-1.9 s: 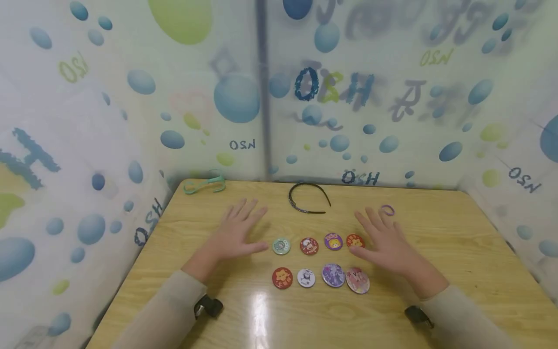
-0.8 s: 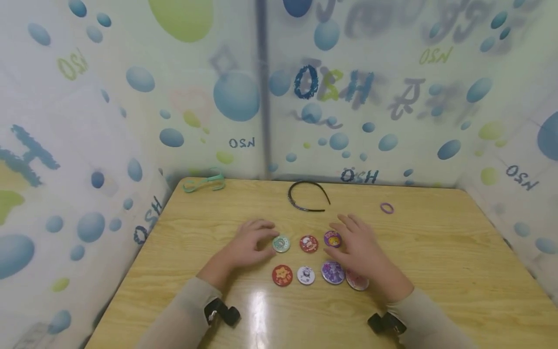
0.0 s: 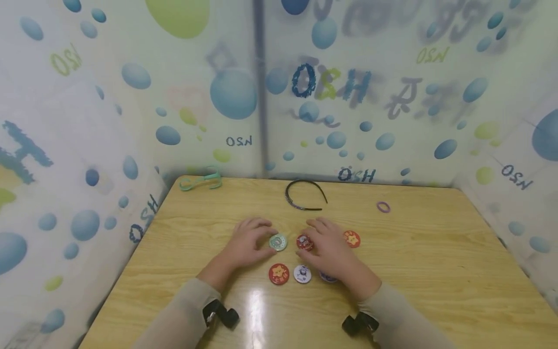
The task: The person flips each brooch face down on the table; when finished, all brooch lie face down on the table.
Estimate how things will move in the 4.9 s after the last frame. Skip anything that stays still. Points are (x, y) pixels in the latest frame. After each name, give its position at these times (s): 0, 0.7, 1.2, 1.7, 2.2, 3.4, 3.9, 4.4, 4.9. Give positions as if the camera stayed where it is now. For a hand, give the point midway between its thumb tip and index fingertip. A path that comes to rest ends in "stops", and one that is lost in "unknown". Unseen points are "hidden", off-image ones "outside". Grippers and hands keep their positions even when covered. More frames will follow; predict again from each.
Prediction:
right hand: (294, 243) (283, 239) (282, 243) stops

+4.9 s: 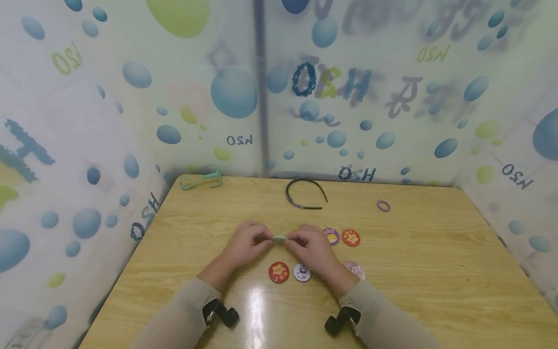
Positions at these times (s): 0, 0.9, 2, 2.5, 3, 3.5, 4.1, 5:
left hand: (268, 242) (270, 245) (270, 250) (270, 250) (294, 239) stops
right hand: (280, 242) (278, 242) (279, 252) (280, 250) (303, 235) (304, 237) (300, 243) (299, 243)

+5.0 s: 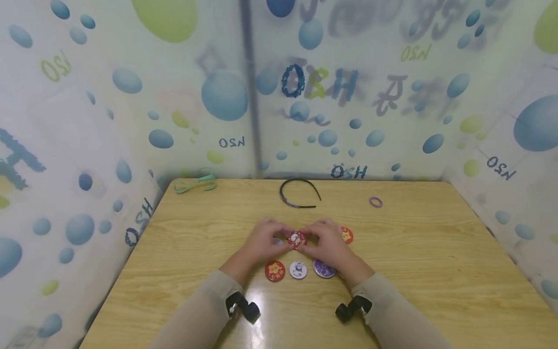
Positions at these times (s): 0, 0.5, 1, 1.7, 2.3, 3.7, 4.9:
left hand: (290, 240) (288, 241) (287, 240) (288, 240) (287, 241) (287, 252) (288, 253)

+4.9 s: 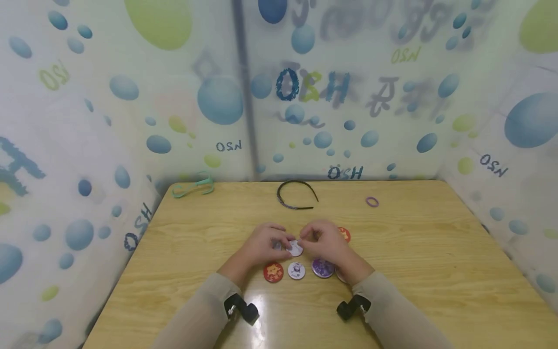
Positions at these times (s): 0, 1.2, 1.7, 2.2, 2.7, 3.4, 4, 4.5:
left hand: (286, 253) (309, 233) (312, 239) stops
right hand: (295, 241) (318, 232) (316, 241) (315, 243) (316, 242) (316, 241) stops

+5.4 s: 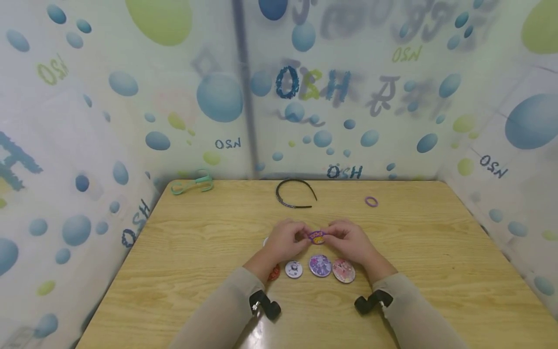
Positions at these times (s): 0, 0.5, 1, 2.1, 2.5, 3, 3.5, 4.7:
left hand: (307, 239) (307, 239) (307, 241) (309, 247) (308, 247) (308, 243) (326, 237) (330, 239)
right hand: (317, 236) (318, 237) (316, 244) (316, 248) (317, 240) (334, 235) (341, 230) (336, 241)

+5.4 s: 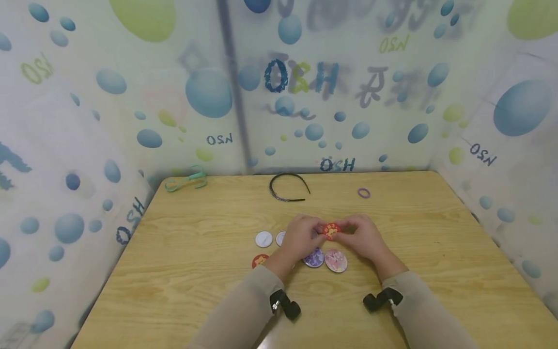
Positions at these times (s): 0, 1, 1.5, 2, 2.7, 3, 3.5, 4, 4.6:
left hand: (323, 231) (321, 229) (321, 230) (322, 230) (324, 236) (324, 236) (322, 238) (319, 231) (271, 241)
right hand: (329, 231) (332, 229) (332, 229) (332, 230) (331, 236) (327, 238) (327, 236) (328, 231) (296, 246)

